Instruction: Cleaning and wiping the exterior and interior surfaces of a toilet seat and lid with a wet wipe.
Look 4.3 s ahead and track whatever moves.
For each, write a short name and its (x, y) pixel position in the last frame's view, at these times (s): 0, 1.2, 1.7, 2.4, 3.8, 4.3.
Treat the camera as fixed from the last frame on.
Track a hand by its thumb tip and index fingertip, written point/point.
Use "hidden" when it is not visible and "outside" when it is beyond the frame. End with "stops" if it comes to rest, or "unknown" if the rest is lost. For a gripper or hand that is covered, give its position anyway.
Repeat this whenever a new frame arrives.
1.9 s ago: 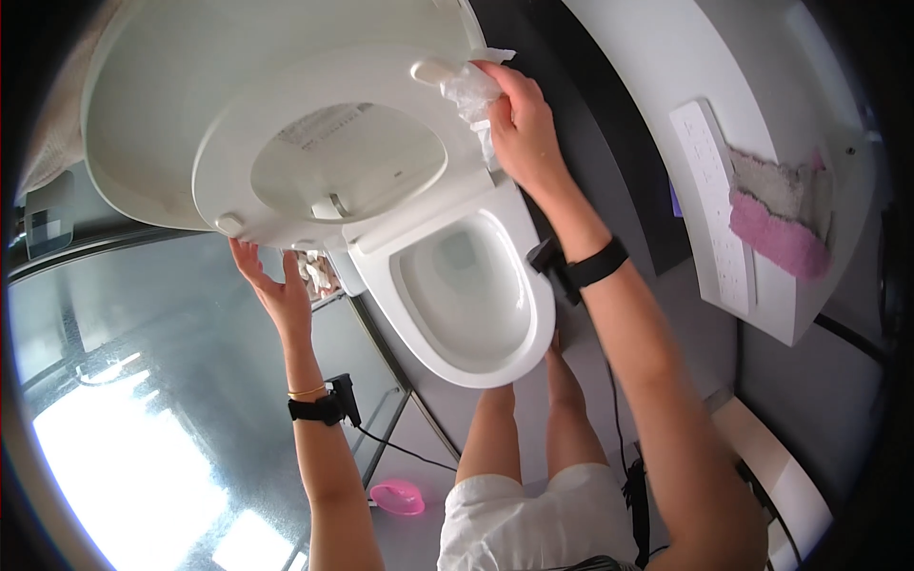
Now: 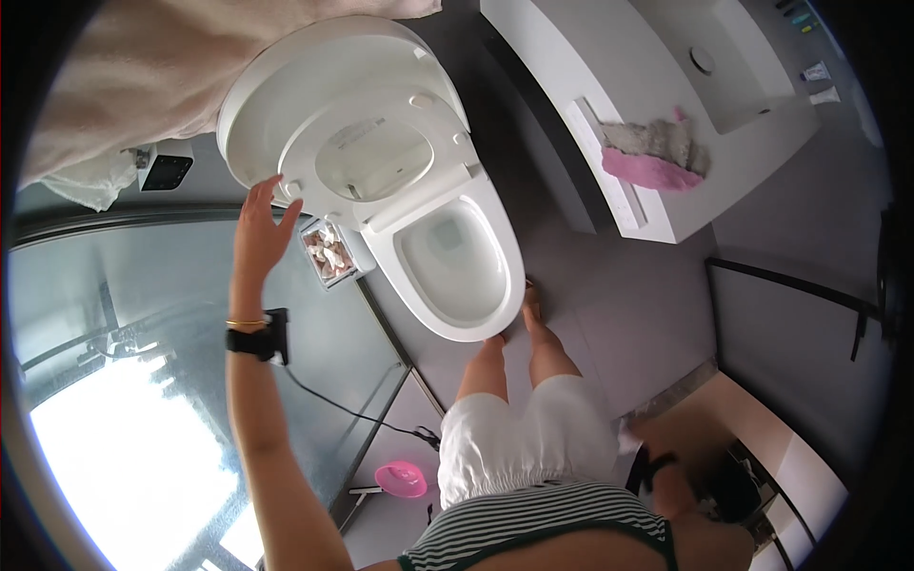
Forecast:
white toilet seat ring: (371, 154) (396, 206) (460, 273) (465, 265) stops
crumpled white wet wipe: (626, 434) (484, 139) (478, 193) (453, 133) (317, 181) (336, 222)
left hand: (296, 202)/(280, 179) (324, 230)/(303, 218) (431, 340)/(401, 336) (435, 359)/(416, 351) (328, 223)/(300, 193) (328, 229)/(299, 199)
right hand: (623, 400)/(629, 402) (490, 141)/(483, 141) (481, 192)/(483, 186) (458, 111)/(459, 106) (315, 188)/(313, 183) (339, 212)/(339, 208)

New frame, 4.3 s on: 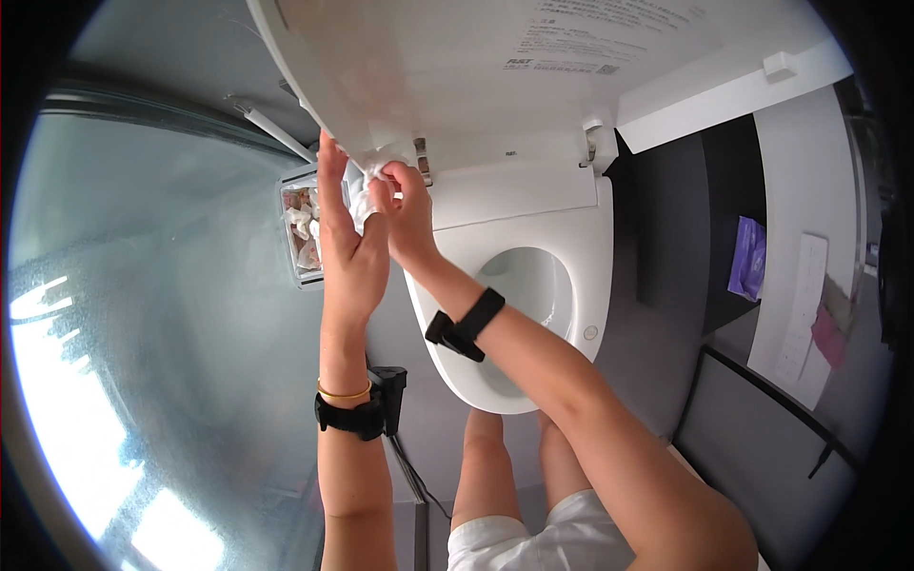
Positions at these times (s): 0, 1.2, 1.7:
crumpled white wet wipe: (367, 197) (494, 175) (606, 204)
left hand: (371, 222)/(330, 130) (349, 296)/(308, 236) (412, 425)/(408, 400)
right hand: (380, 182)/(380, 174) (520, 187)/(512, 176) (622, 211)/(617, 197)

